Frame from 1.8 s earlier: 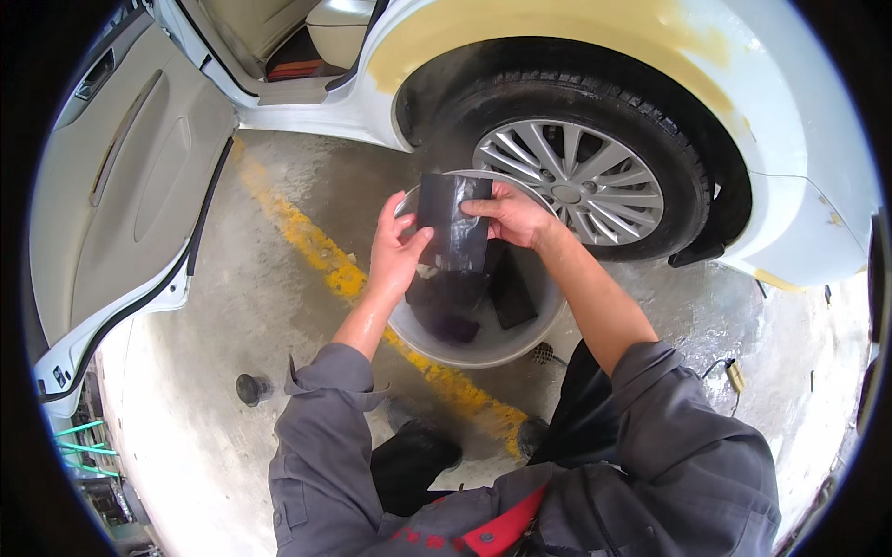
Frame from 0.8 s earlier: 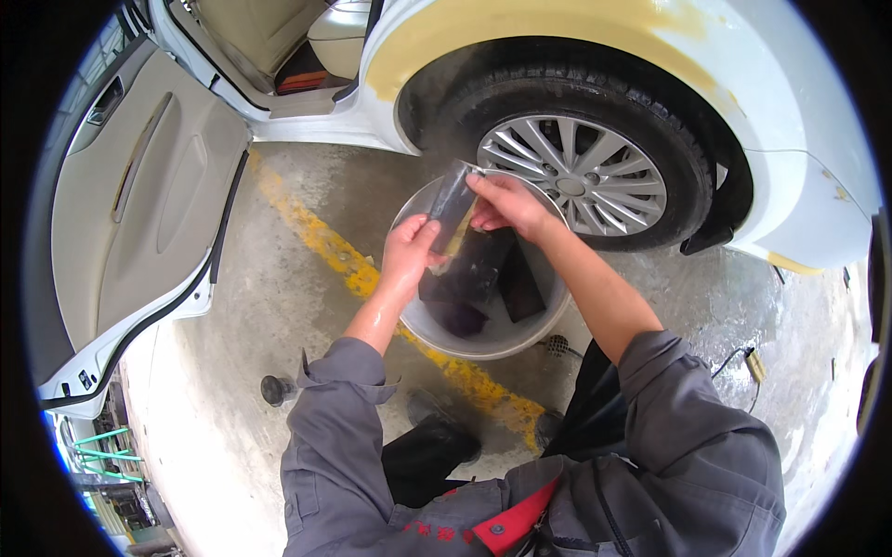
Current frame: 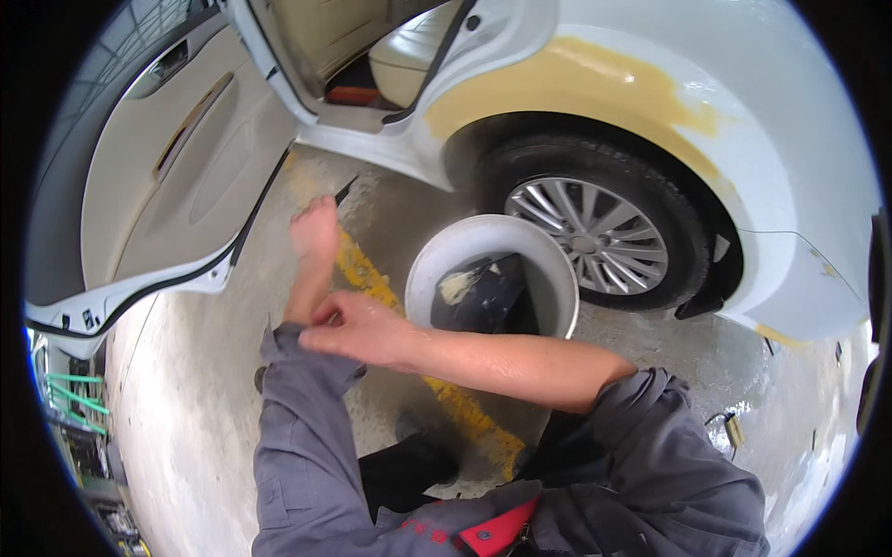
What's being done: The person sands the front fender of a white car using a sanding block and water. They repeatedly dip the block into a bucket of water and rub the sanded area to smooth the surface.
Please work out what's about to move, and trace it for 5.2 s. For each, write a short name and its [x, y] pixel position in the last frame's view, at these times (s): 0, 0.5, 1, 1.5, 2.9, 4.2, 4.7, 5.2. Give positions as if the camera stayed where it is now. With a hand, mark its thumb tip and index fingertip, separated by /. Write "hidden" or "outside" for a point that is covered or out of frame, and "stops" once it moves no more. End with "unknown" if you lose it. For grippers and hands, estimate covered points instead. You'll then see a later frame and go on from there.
sanding block wrapped in black sandpaper: [341, 194] [293, 185] [238, 170] [494, 265] [600, 283] [717, 173] [719, 174] [662, 137]
left hand: [326, 213]/[326, 209] [289, 194]/[287, 199] [239, 181]/[246, 183] [491, 237]/[500, 247] [497, 358]/[484, 358] [614, 125]/[655, 83] [605, 116]/[653, 86] [589, 109]/[640, 82]
right hand: [302, 343]/[317, 325] [315, 376]/[308, 368] [328, 394]/[339, 383] [524, 255]/[508, 219] [595, 276]/[576, 266] [722, 180]/[719, 130] [714, 169]/[723, 121] [680, 147]/[684, 96]

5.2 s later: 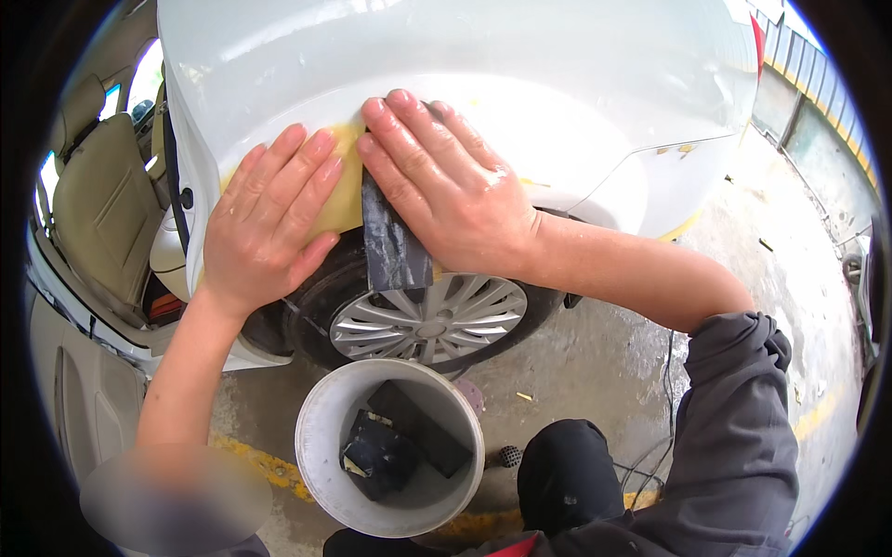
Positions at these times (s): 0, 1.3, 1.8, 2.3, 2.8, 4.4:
sanding block wrapped in black sandpaper: [399, 202] [345, 214] [390, 203] [370, 201] [291, 233] [482, 191]
left hand: [313, 230]/[335, 161] [269, 265]/[270, 226] [258, 274]/[251, 239] [260, 270]/[252, 235] [249, 284]/[245, 256] [241, 273]/[198, 243]
right hand: [430, 192]/[391, 133] [383, 205]/[327, 150] [409, 186]/[353, 129] [384, 193]/[324, 139] [320, 213]/[252, 176] [442, 194]/[436, 118]

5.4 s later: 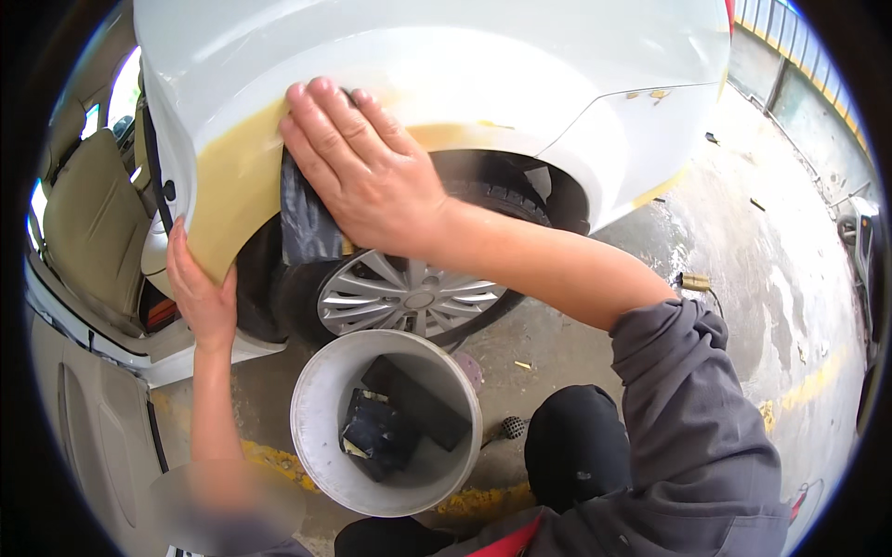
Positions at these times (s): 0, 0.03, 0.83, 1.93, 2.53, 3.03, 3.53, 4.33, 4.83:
sanding block wrapped in black sandpaper: [318, 184] [335, 182] [434, 172] [327, 203] [356, 148] [266, 190] [270, 181] [279, 214] [243, 306]
left hand: [222, 256]/[182, 221] [221, 258]/[183, 225] [211, 250]/[171, 221] [217, 262]/[176, 226] [245, 289]/[188, 260] [239, 270]/[184, 259] [237, 273]/[184, 261] [247, 311]/[206, 311] [252, 310]/[212, 306]
right hand: [360, 171]/[326, 107] [348, 179]/[303, 123] [437, 163]/[427, 104] [343, 186]/[291, 146] [367, 134]/[309, 82] [286, 170]/[215, 159] [291, 169]/[216, 158] [290, 197]/[228, 180] [251, 293]/[215, 298]

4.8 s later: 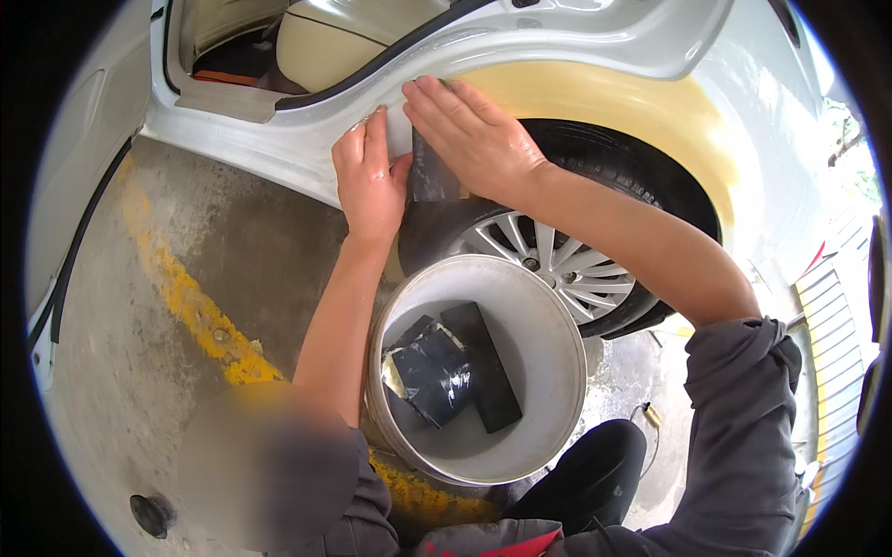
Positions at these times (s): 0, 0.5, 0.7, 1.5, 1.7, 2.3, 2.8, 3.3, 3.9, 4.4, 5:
sanding block wrapped in black sandpaper: [438, 146] [478, 133] [441, 147] [469, 140] [479, 141] [454, 143] [696, 187] [655, 163] [553, 120] [712, 244] [685, 220]
left hand: [405, 158]/[387, 109] [406, 150]/[378, 105] [415, 148]/[389, 106] [405, 149]/[382, 106] [410, 145]/[386, 105] [402, 151]/[377, 110] [385, 146]/[353, 105] [391, 151]/[363, 108] [399, 152]/[371, 109] [376, 146]/[343, 106] [374, 149]/[341, 107]
right hand: [459, 146]/[417, 107] [497, 132]/[448, 87] [471, 142]/[419, 105] [493, 142]/[437, 97] [496, 138]/[455, 88] [470, 145]/[428, 98] [687, 181]/[715, 139] [653, 164]/[688, 111] [568, 129]/[567, 67] [691, 235]/[740, 219] [674, 207]/[721, 192]

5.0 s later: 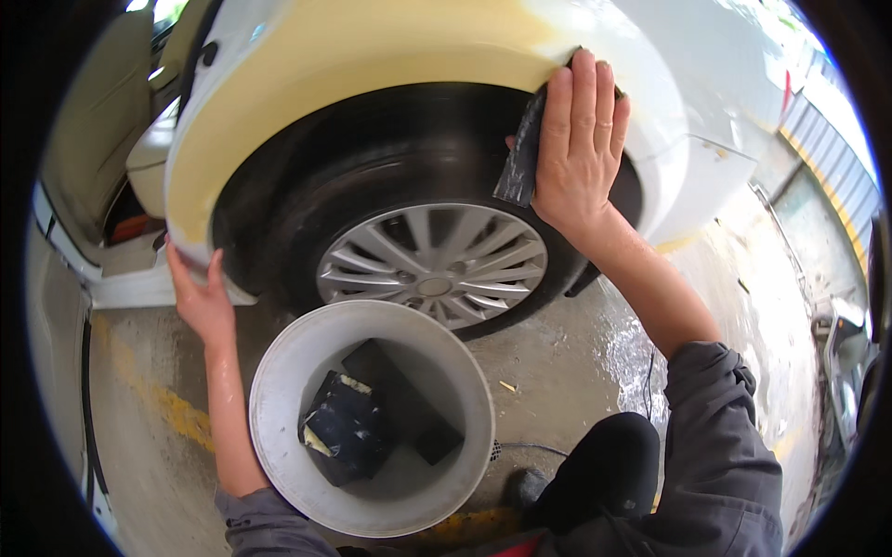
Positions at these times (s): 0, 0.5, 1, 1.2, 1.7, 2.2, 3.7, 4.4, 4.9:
sanding block wrapped in black sandpaper: [537, 136] [289, 167] [255, 211] [249, 237] [238, 246] [261, 204] [572, 159] [234, 249] [242, 230]
left hand: [215, 252]/[171, 240] [228, 245]/[178, 235] [231, 245]/[181, 237] [236, 240]/[186, 229] [234, 245]/[184, 235] [236, 239]/[186, 232] [209, 256]/[168, 246] [236, 245]/[186, 233] [231, 249]/[181, 240]
right hand: [520, 127]/[565, 66] [301, 136]/[248, 109] [283, 201]/[213, 202] [269, 223]/[214, 224] [259, 221]/[209, 235] [274, 199]/[215, 200] [581, 147]/[584, 96] [256, 236]/[208, 237] [263, 214]/[208, 222]

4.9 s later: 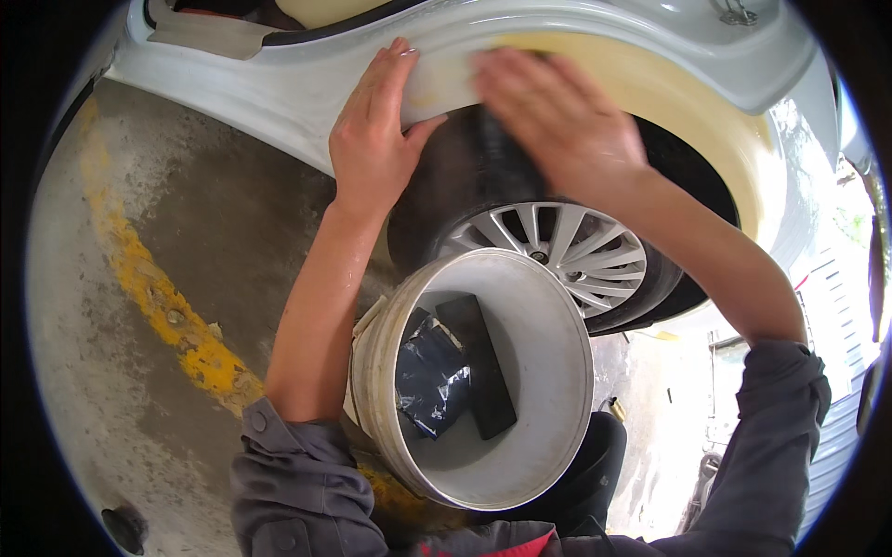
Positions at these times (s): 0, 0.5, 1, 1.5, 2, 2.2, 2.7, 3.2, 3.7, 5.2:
sanding block wrapped in black sandpaper: [513, 123] [571, 140] [698, 197] [712, 260] [703, 211] [719, 226] [585, 129] [470, 380] [437, 358] [447, 357]
black sanding pad with red edge: [431, 375] [431, 375] [431, 375] [431, 375] [431, 375] [431, 375] [431, 375] [431, 375] [425, 398] [406, 423]
left hand: [433, 116]/[415, 56] [449, 115]/[430, 55] [396, 99]/[370, 44] [384, 96]/[354, 45] [397, 98]/[370, 41] [406, 105]/[379, 48] [428, 116]/[408, 49] [532, 231]/[547, 207] [470, 348]/[476, 319] [475, 356]/[462, 345]
right hand: [542, 131]/[483, 78] [582, 143]/[554, 84] [699, 199]/[715, 153] [709, 253]/[739, 233] [704, 205]/[739, 178] [715, 216]/[752, 193] [597, 130]/[605, 69] [460, 380]/[476, 371] [432, 369]/[434, 358] [641, 112]/[676, 48]

